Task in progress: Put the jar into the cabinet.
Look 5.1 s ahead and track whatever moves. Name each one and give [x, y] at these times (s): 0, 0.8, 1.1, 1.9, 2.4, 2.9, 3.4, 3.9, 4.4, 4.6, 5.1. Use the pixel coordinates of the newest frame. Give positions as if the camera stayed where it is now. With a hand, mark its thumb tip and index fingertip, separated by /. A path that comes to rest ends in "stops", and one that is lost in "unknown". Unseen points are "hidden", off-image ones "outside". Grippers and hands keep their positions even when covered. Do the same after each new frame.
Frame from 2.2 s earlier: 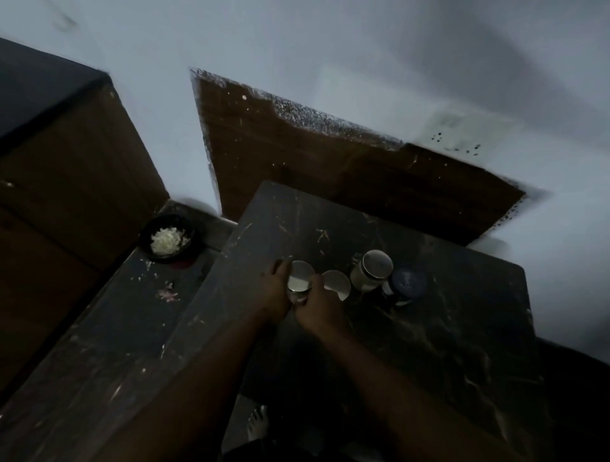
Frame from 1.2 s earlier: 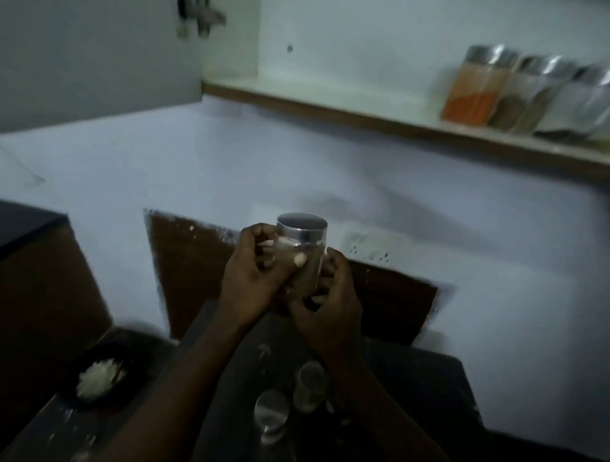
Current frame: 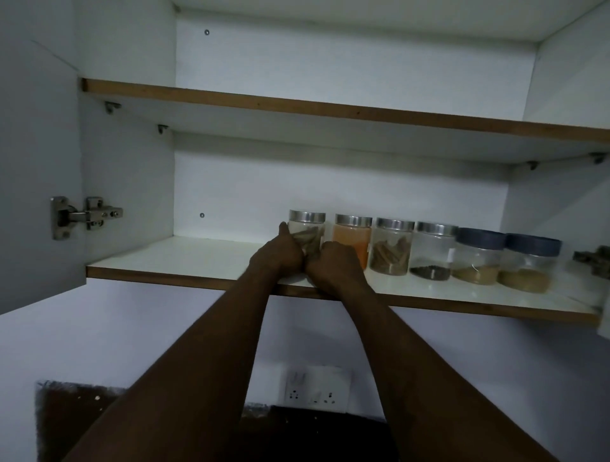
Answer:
steel-lidded black pepper jar: outside outside outside outside outside [228, 228] [255, 232] [266, 229] stops
left hand: [310, 250]/[289, 232] [247, 426]/[256, 426] outside outside outside/[159, 449] [225, 238]/[197, 212] [261, 238]/[234, 231] [249, 250]/[236, 243] outside outside outside
right hand: [311, 266]/[317, 272] [251, 446]/[256, 442] outside outside outside/[222, 442] [216, 256]/[249, 226] [250, 251]/[270, 242] [252, 259]/[260, 250] outside outside outside

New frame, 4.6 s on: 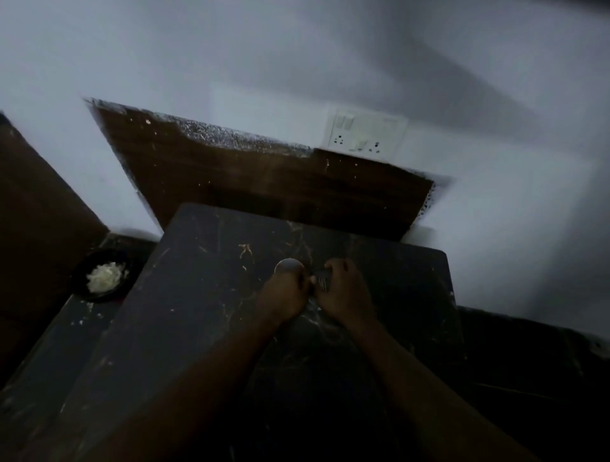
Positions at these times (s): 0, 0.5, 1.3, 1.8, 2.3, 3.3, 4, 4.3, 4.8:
steel-lidded fennel jar: [289, 271] [289, 271] [289, 271] [289, 271] [289, 271] [289, 271] [279, 256] [226, 114] outside
grey-lidded jar of black spice: [323, 281] [324, 283] [325, 158] outside outside hidden hidden outside outside
left hand: [313, 277]/[309, 279] [327, 299]/[320, 268] [317, 190]/[295, 119] outside outside [279, 279]/[266, 251] [292, 269]/[272, 241] [251, 129]/[205, 94] outside
right hand: [312, 283]/[325, 268] [313, 303]/[337, 269] [323, 188]/[360, 147] outside outside [292, 266]/[310, 247] [277, 274]/[300, 244] [236, 145]/[267, 102] outside

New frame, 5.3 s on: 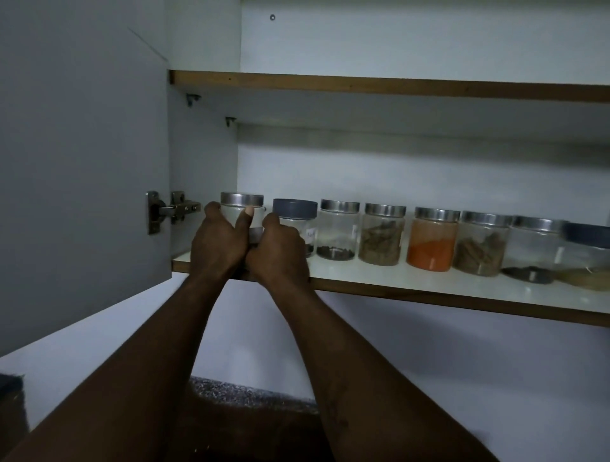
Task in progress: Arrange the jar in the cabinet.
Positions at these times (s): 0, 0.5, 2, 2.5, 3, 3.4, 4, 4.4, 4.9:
grey-lidded coriander powder jar: [583, 257] [583, 257] [583, 257] [583, 257] [583, 257] [583, 257] [594, 248] outside outside
left hand: [248, 207]/[220, 204] [316, 250]/[304, 236] outside outside outside outside outside/[580, 235] outside/[563, 235] [599, 266]/[571, 251]
right hand: [250, 243]/[265, 225] [316, 260]/[324, 260] outside outside outside outside outside/[592, 228] [593, 233]/[586, 228] outside/[608, 209]

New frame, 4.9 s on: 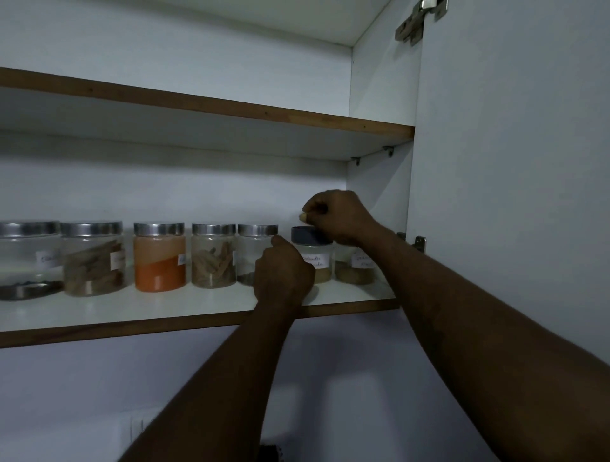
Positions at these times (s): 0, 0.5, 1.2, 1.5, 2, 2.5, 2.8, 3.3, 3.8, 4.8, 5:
left hand: [299, 262]/[284, 251] [269, 272]/[249, 270] [282, 274]/[253, 261] [248, 268]/[236, 267] [209, 278]/[201, 281] [218, 281]/[205, 281] [211, 281]/[203, 282] [154, 271]/[136, 266] [181, 278]/[140, 259] [174, 289]/[155, 267] [170, 285]/[155, 271]
right hand: [302, 216]/[306, 212] [261, 245]/[264, 231] [249, 236]/[264, 222] [245, 227]/[261, 206] [203, 239]/[211, 224] [195, 234]/[216, 227] [196, 233]/[221, 225] [160, 222]/[173, 199] [138, 238]/[166, 223] [132, 240]/[174, 208] [133, 242]/[176, 212]

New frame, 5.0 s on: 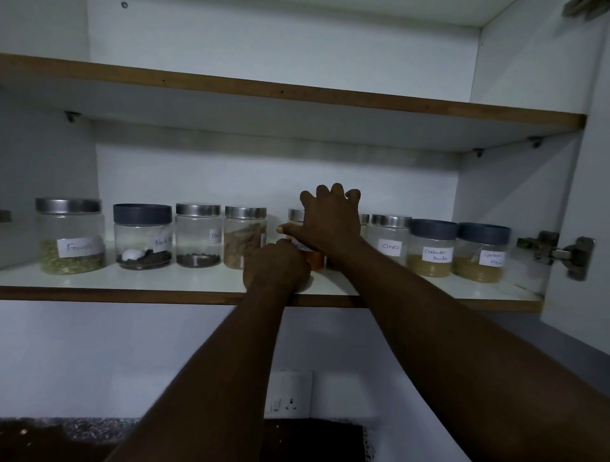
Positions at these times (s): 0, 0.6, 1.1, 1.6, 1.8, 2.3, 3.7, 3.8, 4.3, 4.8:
grey-lidded jar of black spice: [143, 236] [143, 236] [143, 236] [143, 236] [143, 236] [143, 236] [143, 236] [139, 224] [175, 230] [182, 233]
steel-lidded black pepper jar: [198, 235] [198, 235] [198, 235] [198, 235] [198, 235] [206, 234] [222, 238] stops
steel-lidded cinnamon bark jar: [245, 236] [242, 236] [256, 237] [262, 239] [262, 230] stops
left hand: [307, 266]/[290, 253] [238, 255]/[220, 250] [249, 259]/[233, 251] [248, 256]/[235, 251] [223, 254]/[208, 244] [214, 254]/[182, 242] [143, 249]/[105, 226] [145, 247]/[111, 230] [162, 252]/[143, 246] [136, 250]/[112, 233]
right hand: [280, 226]/[309, 200] [256, 229]/[253, 213] [234, 223]/[261, 203] [234, 222]/[266, 195] [222, 198]/[247, 179] [188, 223]/[206, 204] [124, 205]/[131, 182] [125, 221]/[130, 204] [144, 220]/[162, 208] [140, 213]/[166, 192]

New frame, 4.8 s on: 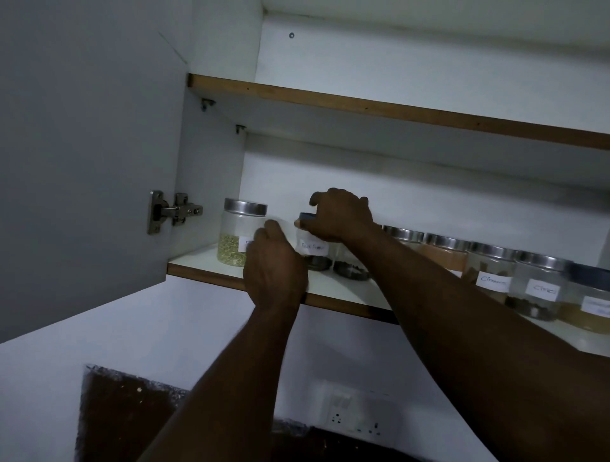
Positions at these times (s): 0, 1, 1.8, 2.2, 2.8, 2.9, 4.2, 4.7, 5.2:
steel-lidded fennel jar: [241, 231] [271, 231] [288, 234] hidden hidden hidden hidden hidden hidden
steel-lidded cloves jar: [539, 286] [539, 286] [539, 286] [539, 286] [539, 286] [539, 286] [539, 286] [539, 286] [527, 276]
grey-lidded coriander powder jar: [588, 299] [588, 299] [588, 299] [588, 299] [588, 299] [588, 299] [605, 288] outside outside
left hand: [294, 254]/[277, 236] [264, 261]/[247, 243] [468, 307]/[469, 278] outside outside outside [603, 340]/[592, 346] outside/[591, 328] [574, 319]/[556, 320]
right hand: [297, 220]/[314, 203] [270, 221]/[270, 197] [513, 277]/[521, 273] outside outside outside [585, 278]/[573, 265] [574, 269]/[560, 242] [532, 267]/[532, 252]

